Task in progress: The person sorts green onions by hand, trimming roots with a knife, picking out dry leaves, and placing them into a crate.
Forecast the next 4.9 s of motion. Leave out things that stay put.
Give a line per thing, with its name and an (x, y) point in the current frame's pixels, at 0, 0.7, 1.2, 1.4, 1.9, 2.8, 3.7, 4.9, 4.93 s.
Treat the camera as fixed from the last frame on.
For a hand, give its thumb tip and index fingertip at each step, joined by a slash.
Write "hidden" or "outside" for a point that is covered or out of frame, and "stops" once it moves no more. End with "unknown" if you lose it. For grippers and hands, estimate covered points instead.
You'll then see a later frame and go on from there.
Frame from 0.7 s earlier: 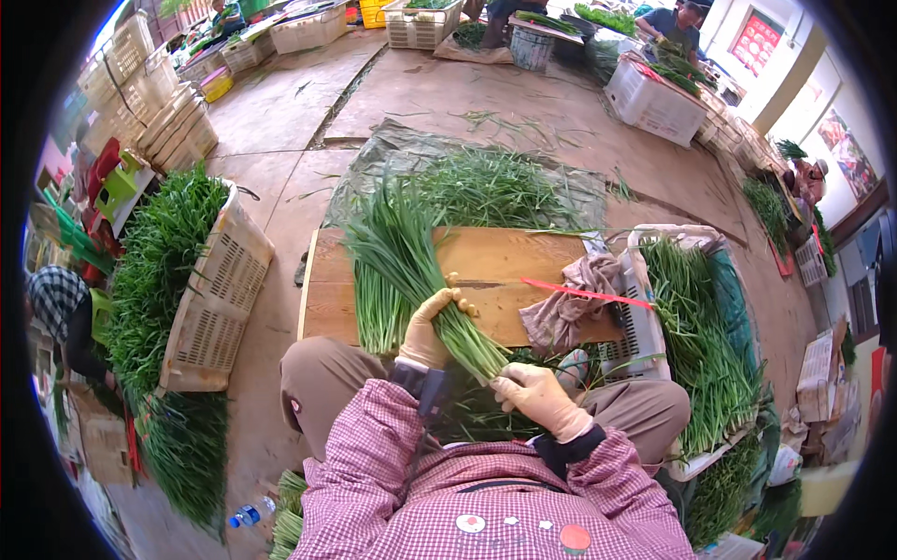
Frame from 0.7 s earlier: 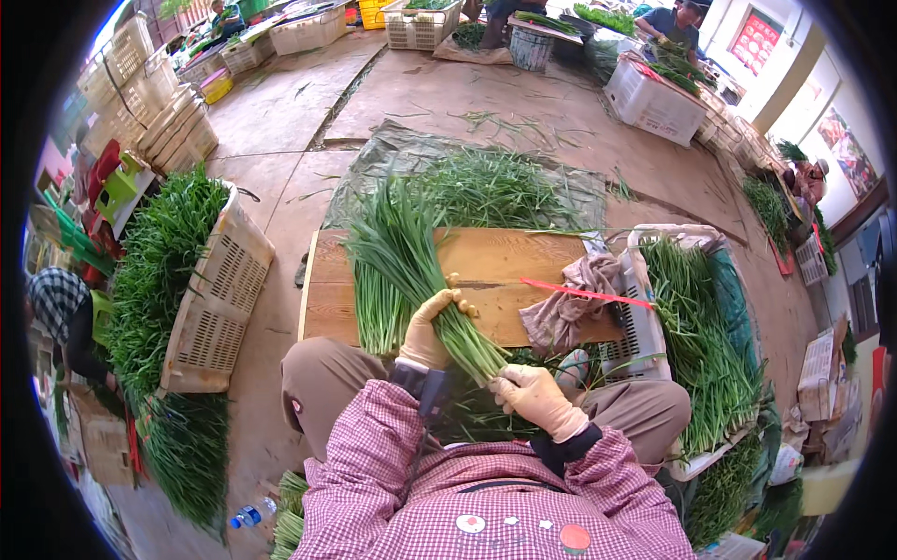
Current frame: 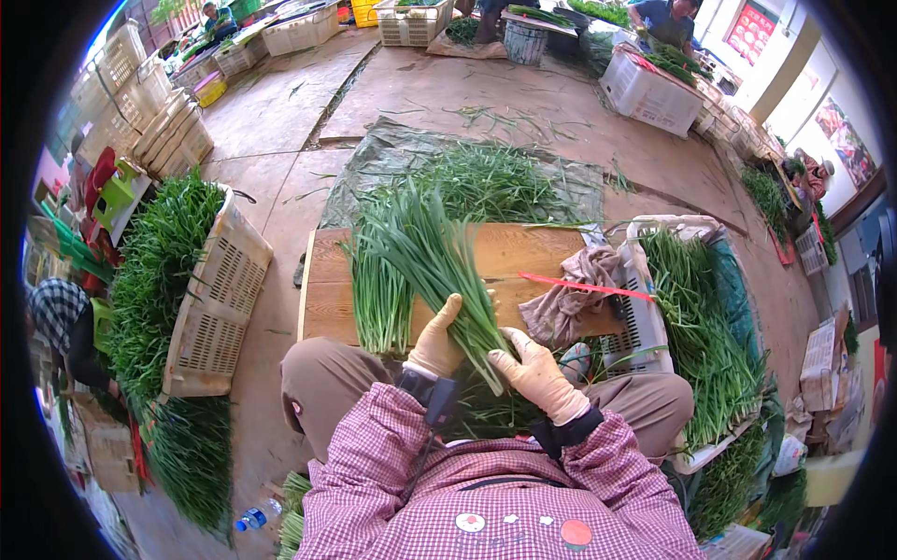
bunch of green onions: (448, 284) (448, 295) (394, 297) (413, 305) (428, 300) (438, 291) (444, 281) (519, 413) (518, 413)
red plastic tie strip: (587, 287) (587, 287) (587, 287) (585, 288) (660, 236) (683, 288) stops
pinkish cloth rag: (570, 297) (570, 297) (570, 297) (570, 297) (570, 297) (557, 286) (576, 300) (550, 298) (550, 298)
left hand: (457, 296)/(480, 287) (464, 311)/(483, 306) (419, 292)/(414, 282) (436, 303)/(435, 293) (449, 298)/(446, 289) (471, 284)/(472, 282) (472, 272)/(476, 270) (517, 383)/(522, 383) (519, 383)/(523, 382)
right hand: (494, 354)/(502, 330) (498, 363)/(488, 354) (554, 335)/(555, 325) (592, 295)/(598, 279) (678, 276)/(676, 277) (546, 283)/(550, 274) (561, 312)/(554, 307) (499, 328)/(497, 326) (497, 333)/(495, 330)

